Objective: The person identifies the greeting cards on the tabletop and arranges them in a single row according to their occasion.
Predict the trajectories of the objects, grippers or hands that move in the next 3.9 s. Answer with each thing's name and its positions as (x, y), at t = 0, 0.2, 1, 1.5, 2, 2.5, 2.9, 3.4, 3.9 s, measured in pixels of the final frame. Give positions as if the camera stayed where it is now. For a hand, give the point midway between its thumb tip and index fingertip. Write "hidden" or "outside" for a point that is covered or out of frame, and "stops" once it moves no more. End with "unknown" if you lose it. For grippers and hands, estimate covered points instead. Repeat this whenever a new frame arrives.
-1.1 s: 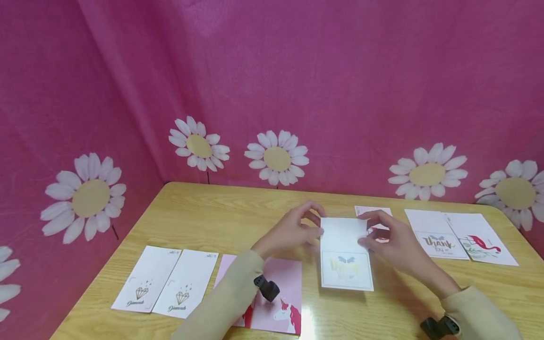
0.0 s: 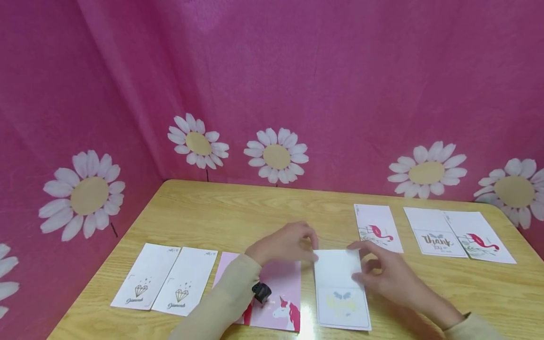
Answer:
white thank-you card: (341, 288) (341, 289) (336, 297) stops
white thank-you card: (434, 231) (434, 231) (434, 231) (434, 231) (434, 231) (434, 231) (434, 231) (434, 231) (421, 239)
left hand: (318, 252) (317, 254) (315, 260) (314, 261) (314, 261) (314, 261) (318, 257) (346, 239) (374, 231)
right hand: (350, 259) (344, 267) (342, 287) (340, 290) (339, 289) (339, 283) (354, 275) (418, 235) (419, 241)

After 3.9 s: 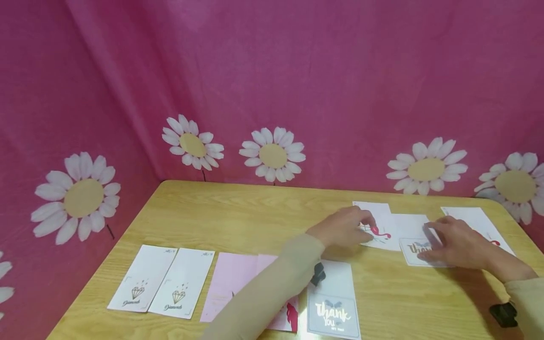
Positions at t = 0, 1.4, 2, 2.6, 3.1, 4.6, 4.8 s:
white thank-you card: (420, 239) (419, 247) (421, 249) (417, 257) (403, 268) (381, 297) (381, 298)
left hand: (372, 231) (397, 234) (407, 218) (395, 223) (382, 231) (350, 271) (346, 290)
right hand: (418, 240) (414, 236) (418, 236) (424, 230) (410, 239) (386, 269) (385, 271)

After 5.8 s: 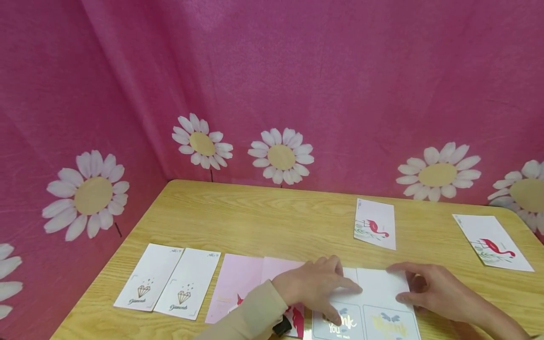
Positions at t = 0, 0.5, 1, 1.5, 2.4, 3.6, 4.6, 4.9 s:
left hand: (352, 301) (352, 301) (351, 300) (352, 300) (352, 297) (357, 233) (357, 230) (360, 226)
right hand: (389, 279) (388, 279) (385, 280) (386, 280) (385, 275) (385, 222) stops

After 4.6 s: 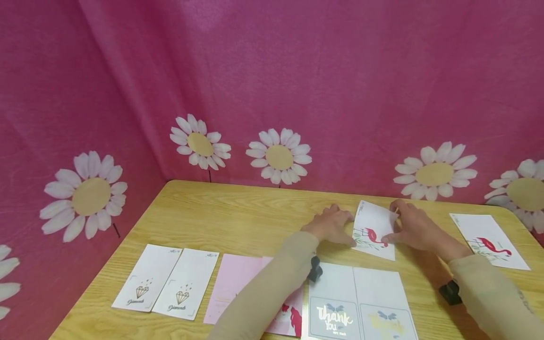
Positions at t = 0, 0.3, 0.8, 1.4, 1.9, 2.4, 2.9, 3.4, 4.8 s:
white flamingo card: (375, 230) (375, 229) (377, 229) (388, 219) (410, 225) (434, 251) (454, 282) (452, 303) (444, 313)
left hand: (355, 230) (358, 225) (366, 217) (372, 213) (385, 219) (404, 219) (414, 246) (415, 263) (412, 272)
right hand: (382, 222) (383, 222) (384, 221) (400, 208) (422, 211) (447, 229) (462, 255) (457, 273) (447, 298)

